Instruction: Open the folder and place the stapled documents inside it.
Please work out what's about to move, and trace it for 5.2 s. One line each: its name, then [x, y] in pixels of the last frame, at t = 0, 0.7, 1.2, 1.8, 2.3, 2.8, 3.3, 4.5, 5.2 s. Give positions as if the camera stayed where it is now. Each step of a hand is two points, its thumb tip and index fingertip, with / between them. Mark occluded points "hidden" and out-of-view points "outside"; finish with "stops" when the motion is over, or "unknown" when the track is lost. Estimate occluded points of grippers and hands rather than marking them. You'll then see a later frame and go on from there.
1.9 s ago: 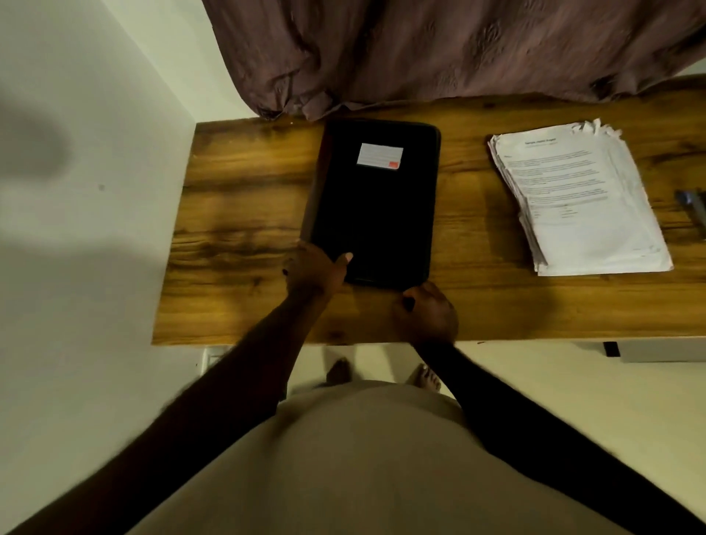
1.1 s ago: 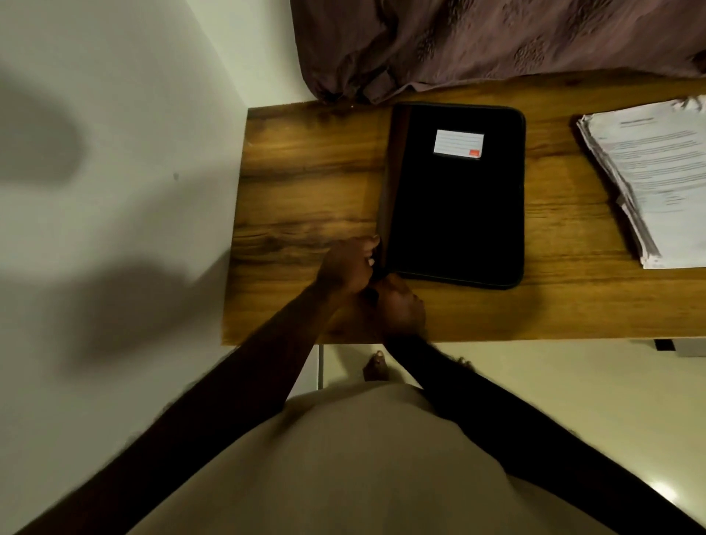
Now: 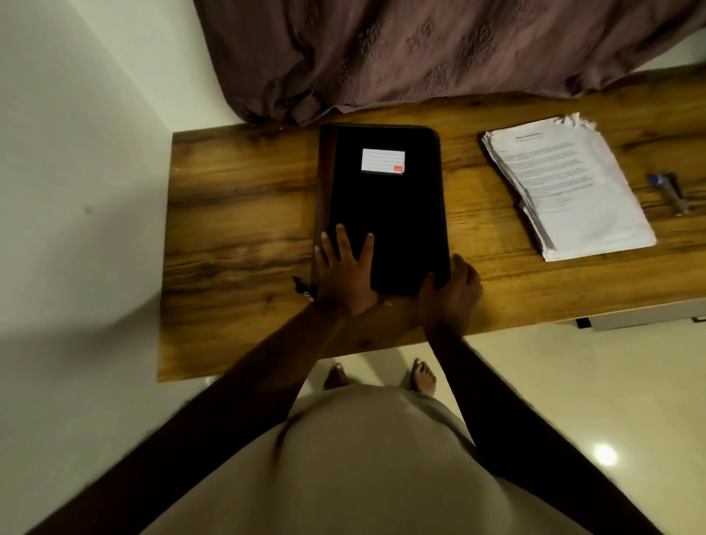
black zip folder with plastic sleeves: [383, 207] [380, 187] [315, 217] [310, 225] [319, 228] stops
stapled health report document: [568, 188] [568, 188] [568, 188] [568, 188] [568, 188] [568, 188] [562, 189] [518, 169] [379, 156]
left hand: [392, 299]/[367, 234] [356, 263]/[336, 241] [285, 286]/[288, 290] [286, 303]/[293, 318] [336, 256]/[328, 270] [463, 221]/[454, 228] [511, 196]/[500, 203] [515, 155]/[515, 142] [367, 156]/[356, 145]
right hand: [431, 277]/[455, 261] [381, 226]/[396, 189] [375, 277]/[382, 245] [388, 277]/[394, 244] [389, 274]/[398, 238] [503, 200]/[525, 170] [544, 184]/[539, 176] [587, 141]/[580, 132] [419, 142]/[413, 131]

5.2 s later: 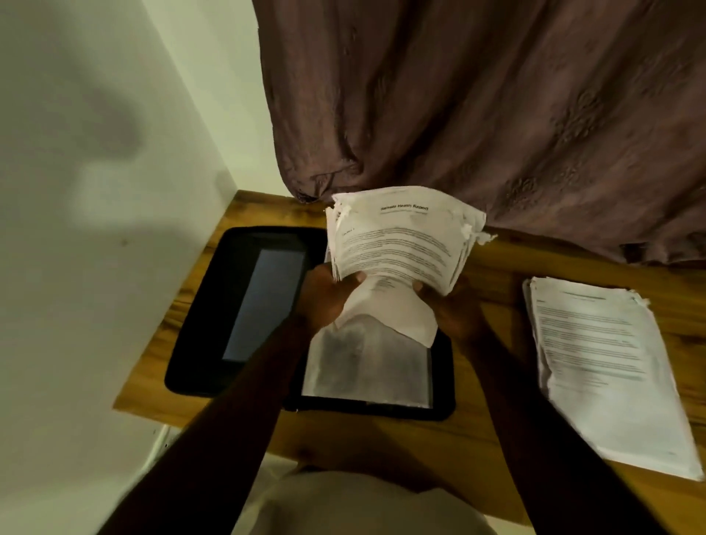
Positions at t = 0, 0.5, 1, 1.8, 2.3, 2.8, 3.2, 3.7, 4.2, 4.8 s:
black zip folder with plastic sleeves: [307, 322] [314, 319] [315, 335] [313, 373] stops
stapled health report document: [395, 265] [455, 274] [452, 326] [397, 314] [406, 290] [416, 246] [443, 217] [450, 192] [439, 185] [414, 172]
left hand: [365, 271]/[361, 256] [351, 259]/[344, 243] [364, 330]/[356, 286] [358, 307]/[359, 298] [382, 275]/[375, 263] [356, 242]/[361, 249] [376, 300]/[372, 277] [362, 297]/[359, 296] [366, 294]/[367, 289] [395, 323]/[409, 298]
right hand: [414, 276]/[418, 261] [460, 289]/[466, 278] [460, 343]/[470, 324] [416, 319]/[419, 302] [423, 299]/[437, 259] [433, 272]/[441, 262] [458, 250]/[465, 241] [458, 230]/[467, 227] [448, 226]/[455, 220] [414, 224]/[423, 208]

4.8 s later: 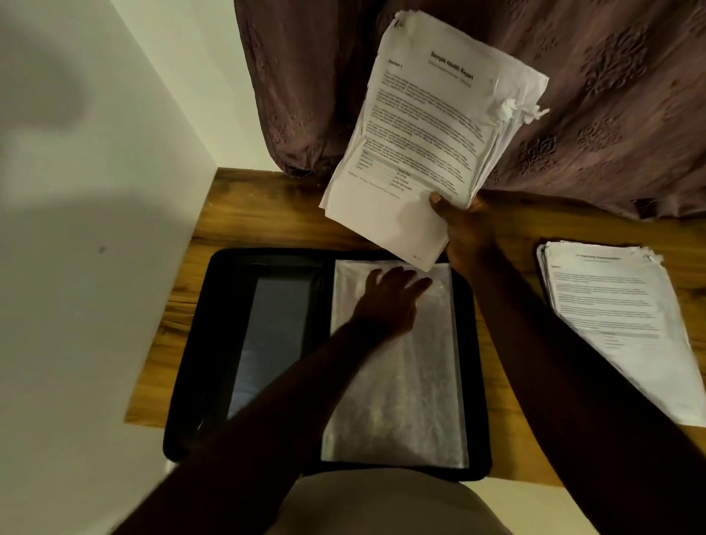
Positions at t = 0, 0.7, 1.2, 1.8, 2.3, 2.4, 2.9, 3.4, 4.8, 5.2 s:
stapled health report document: [426, 139] [405, 187] [408, 187] [408, 185] [409, 189] [407, 186] [402, 189] [395, 195] [389, 193] [389, 197]
left hand: [412, 305]/[425, 278] [389, 285]/[382, 275] [358, 265]/[351, 263] [349, 269]/[344, 265] [349, 263]/[343, 252] [357, 258]/[341, 229] [345, 236]/[344, 232] [345, 252]/[341, 242] [347, 254]/[331, 206] [333, 239]/[335, 234]
right hand: [431, 200]/[438, 181] [421, 218]/[426, 208] [423, 220]/[430, 203] [424, 219]/[428, 201] [422, 235]/[419, 207] [422, 234]/[419, 205] [420, 232]/[419, 209] [414, 237]/[414, 210] [408, 232]/[403, 209] [410, 237]/[403, 211]

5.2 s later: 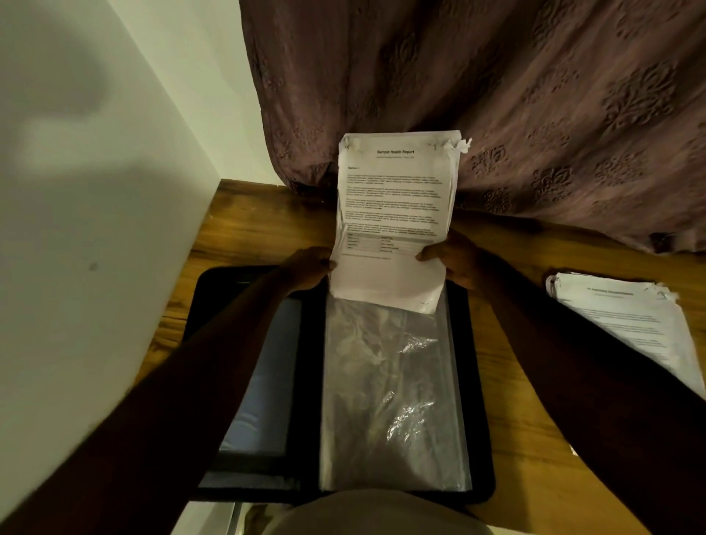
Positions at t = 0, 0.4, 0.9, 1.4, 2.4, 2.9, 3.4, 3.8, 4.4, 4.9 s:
stapled health report document: [394, 221] [387, 236] [383, 235] [377, 234] [370, 238] [372, 245] [370, 234] [371, 244] [361, 268] [354, 255]
left hand: [335, 261]/[337, 254] [336, 274]/[333, 268] [339, 256]/[323, 252] [332, 262]/[326, 262] [337, 270]/[332, 254] [343, 261]/[334, 256] [348, 261]/[340, 243] [350, 264]/[335, 232] [353, 273]/[346, 272] [329, 261]/[331, 244]
right hand: [415, 264]/[408, 235] [409, 273]/[400, 242] [406, 271]/[399, 242] [405, 259]/[400, 238] [420, 292]/[427, 283] [413, 281]/[411, 267] [400, 251]/[400, 232] [396, 259]/[392, 233] [358, 258]/[376, 259] [380, 264]/[373, 234]

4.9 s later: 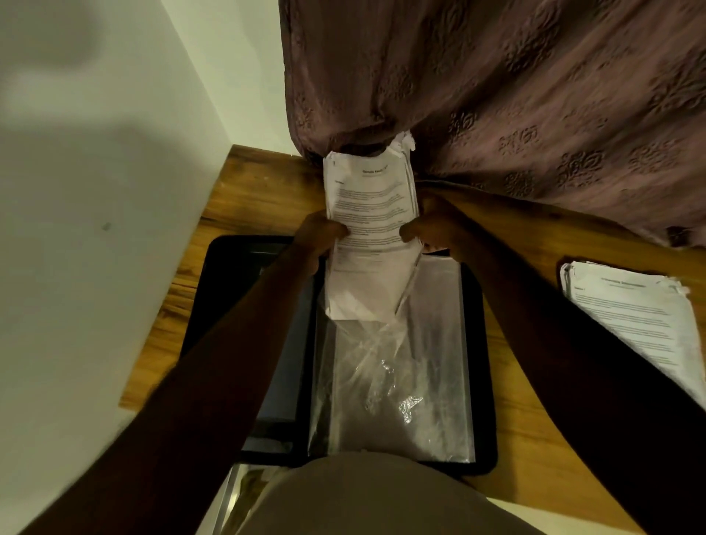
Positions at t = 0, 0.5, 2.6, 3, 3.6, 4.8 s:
stapled health report document: [372, 232] [372, 240] hidden [402, 348] [402, 353] [402, 363]
left hand: [346, 236]/[347, 219] [351, 240]/[330, 216] unknown
right hand: [400, 242]/[393, 211] [398, 222]/[391, 208] unknown

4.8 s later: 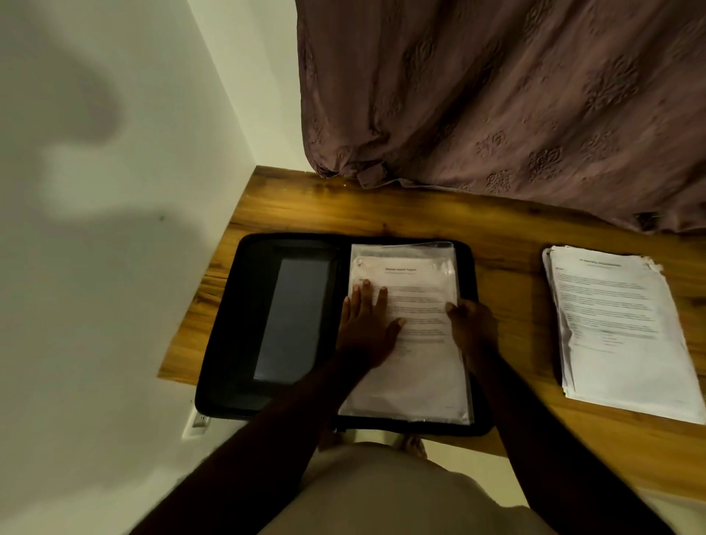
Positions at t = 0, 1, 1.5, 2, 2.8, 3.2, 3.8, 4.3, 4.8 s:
stapled health report document: [404, 334] [320, 310] [294, 325] [287, 327] stops
stapled printed document: [622, 329] [622, 329] [622, 329] [622, 329] [622, 329] [622, 329] [589, 326] [586, 332] [591, 289]
left hand: [405, 315]/[379, 283] [319, 265]/[308, 250] [258, 293]/[239, 272] [288, 294]/[276, 280] [382, 293]/[370, 268] [518, 310]/[503, 303] [598, 312]/[565, 291] [591, 309]/[574, 300] [599, 286]/[585, 273]
right hand: [447, 303]/[447, 307] [371, 287]/[358, 281] [293, 343]/[288, 305] [294, 335]/[300, 299] [385, 308]/[396, 288] [530, 321]/[529, 306] [643, 339]/[654, 324] [653, 336]/[663, 323] [682, 306]/[669, 288]

